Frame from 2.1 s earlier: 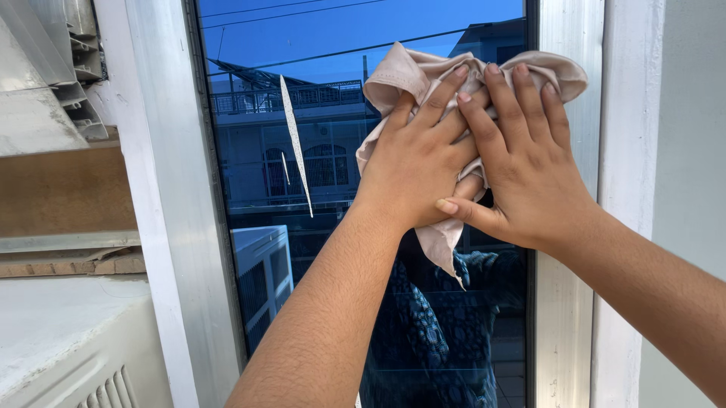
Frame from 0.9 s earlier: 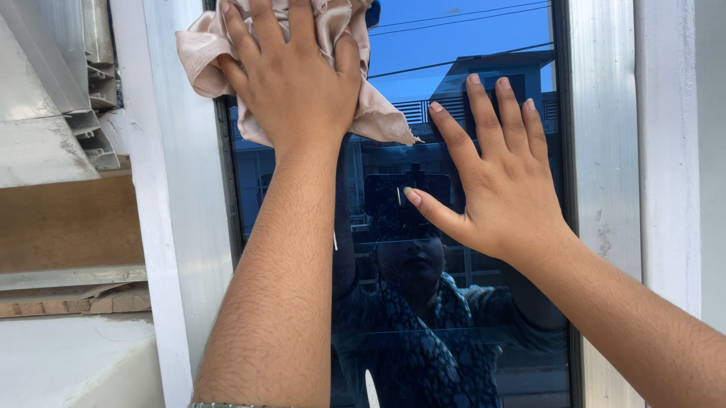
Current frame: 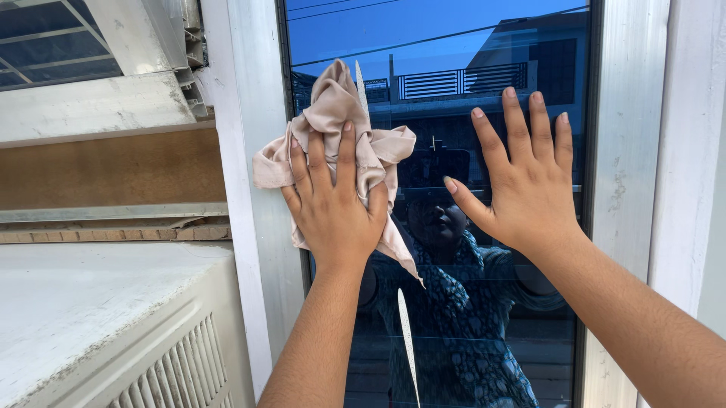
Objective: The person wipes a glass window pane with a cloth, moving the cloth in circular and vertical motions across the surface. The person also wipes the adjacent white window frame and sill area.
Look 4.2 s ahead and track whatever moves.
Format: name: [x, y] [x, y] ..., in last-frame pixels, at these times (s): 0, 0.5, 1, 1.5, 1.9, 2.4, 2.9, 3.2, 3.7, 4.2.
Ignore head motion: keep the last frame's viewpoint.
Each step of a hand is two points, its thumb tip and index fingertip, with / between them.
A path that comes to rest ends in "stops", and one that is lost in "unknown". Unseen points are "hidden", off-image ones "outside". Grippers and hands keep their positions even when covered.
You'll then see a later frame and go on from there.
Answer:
pale pink cloth: [337, 164] [350, 244] [357, 112] [462, 98] [467, 168] [361, 138] [454, 109] [523, 142] [512, 230] [442, 200]
left hand: [374, 184]/[349, 128] [385, 259]/[363, 209] [400, 126]/[371, 68] [512, 113]/[502, 52] [497, 219]/[513, 161] [394, 168]/[402, 114] [499, 131]/[502, 66] [543, 187]/[564, 125] [529, 273]/[544, 220] [465, 242]/[476, 188]
right hand: [453, 185]/[479, 114] [468, 249]/[483, 181] [468, 250]/[484, 184] [470, 251]/[518, 178] [468, 261]/[510, 183] [467, 254]/[506, 178] [473, 264]/[516, 190] [487, 275]/[535, 193] [458, 319]/[487, 223] [385, 287]/[410, 195]

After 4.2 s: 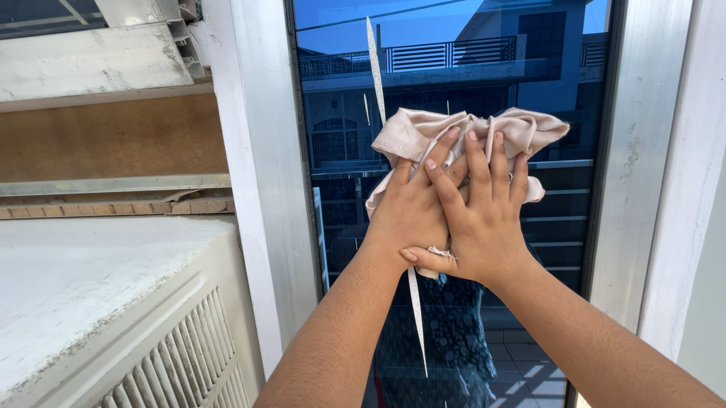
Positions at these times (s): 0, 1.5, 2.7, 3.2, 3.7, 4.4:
pale pink cloth: [459, 168] [354, 203] [395, 210] [509, 170] [539, 224] [523, 297]
left hand: [480, 210]/[494, 155] [396, 234]/[383, 191] [443, 237]/[426, 191] [555, 205]/[546, 150] [572, 268]/[577, 216] [537, 339]/[550, 295]
right hand: [402, 256]/[427, 163] [328, 311]/[321, 220] [386, 316]/[372, 219] [501, 282]/[488, 179] [511, 327]/[518, 232] [480, 387]/[504, 300]

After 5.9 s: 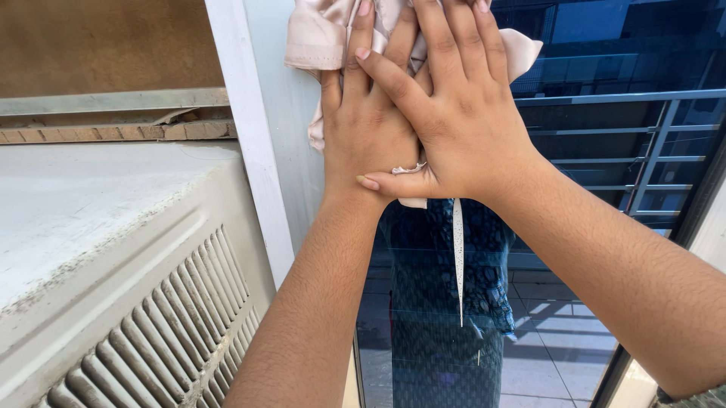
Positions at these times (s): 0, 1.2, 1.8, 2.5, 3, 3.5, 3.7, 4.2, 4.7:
pale pink cloth: [397, 57] [392, 167] [305, 147] outside outside outside outside outside outside
left hand: [455, 91]/[452, 29] [439, 208]/[424, 159] [263, 160]/[268, 119] outside outside outside outside outside outside
right hand: [354, 182]/[360, 52] [367, 295]/[354, 188] [306, 206]/[282, 113] outside outside outside outside [330, 4]/outside [354, 90]/[334, 14]

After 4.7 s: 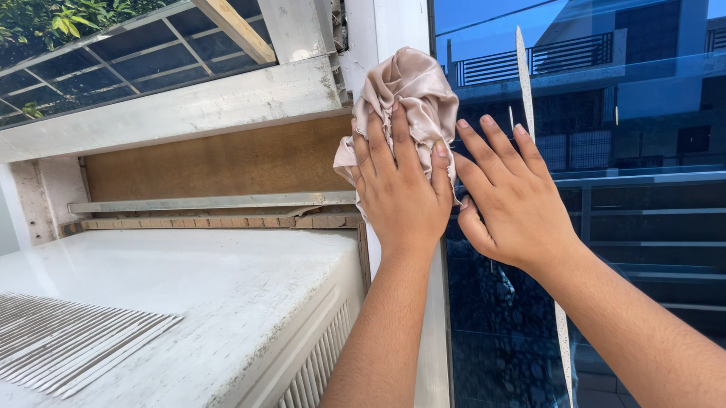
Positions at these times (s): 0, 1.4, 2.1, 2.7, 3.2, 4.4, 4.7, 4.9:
pale pink cloth: [399, 130] [401, 178] [412, 335] [401, 241] [400, 169] [410, 311] [395, 172] [397, 163]
left hand: [439, 146]/[396, 106] [442, 195]/[392, 158] [452, 351]/[404, 314] [444, 256]/[393, 220] [444, 187]/[393, 148] [450, 326]/[402, 291] [442, 190]/[393, 149] [445, 176]/[393, 138]
right hand: [469, 202]/[454, 153] [439, 233]/[459, 155] [448, 274]/[452, 207] [461, 302]/[461, 237] [462, 306]/[472, 230] stops

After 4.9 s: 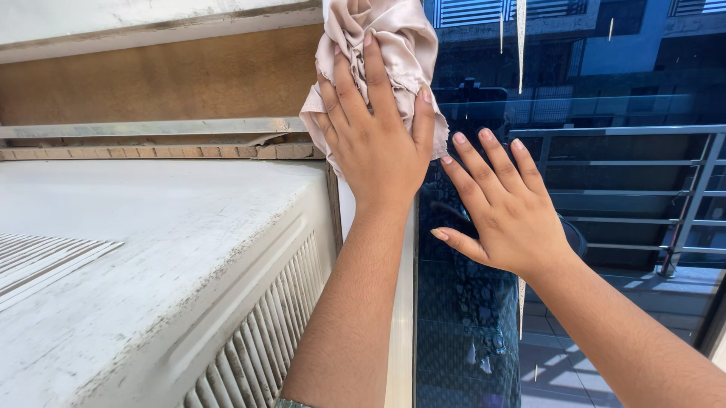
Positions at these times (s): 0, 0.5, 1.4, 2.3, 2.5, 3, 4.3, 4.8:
pale pink cloth: [374, 77] [381, 199] [384, 300] [381, 163] [383, 204] [384, 285] outside outside
left hand: [426, 95]/[370, 43] [422, 219]/[376, 182] [418, 312]/[374, 285] [424, 184]/[376, 146] [423, 222]/[378, 186] [421, 297]/[378, 264] outside outside
right hand: [433, 232]/[448, 159] [432, 232]/[450, 155] [432, 229]/[448, 157] [436, 234]/[451, 157] [435, 233]/[451, 157] [434, 234]/[451, 158] outside outside

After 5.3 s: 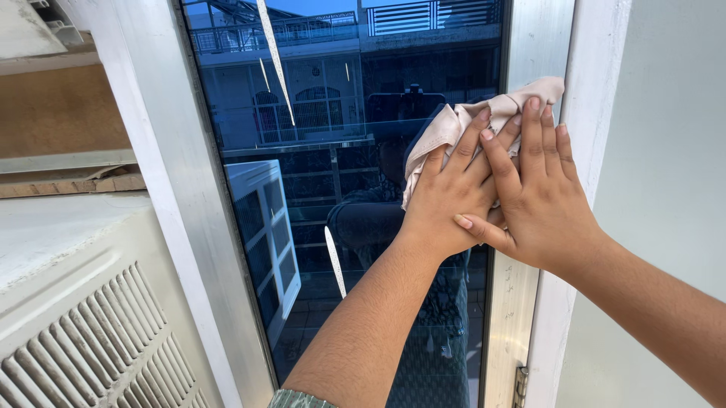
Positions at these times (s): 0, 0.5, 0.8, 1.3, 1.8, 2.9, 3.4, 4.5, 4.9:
pale pink cloth: [479, 147] [418, 137] [363, 124] [257, 119] [268, 161] [437, 149] [430, 182] [258, 187] [268, 241]
left hand: [521, 205]/[531, 142] [451, 188]/[451, 125] [401, 175]/[393, 115] [315, 166]/[279, 105] [341, 189]/[279, 140] [492, 191]/[469, 138] [458, 229]/[457, 181] [325, 221]/[278, 175] [338, 261]/[286, 224]
right hand: [460, 221]/[485, 131] [394, 210]/[412, 113] [347, 204]/[348, 105] [248, 205]/[232, 112] [273, 242]/[237, 169] [433, 239]/[418, 143] [401, 258]/[408, 171] [236, 269]/[219, 195] [256, 320]/[231, 254]

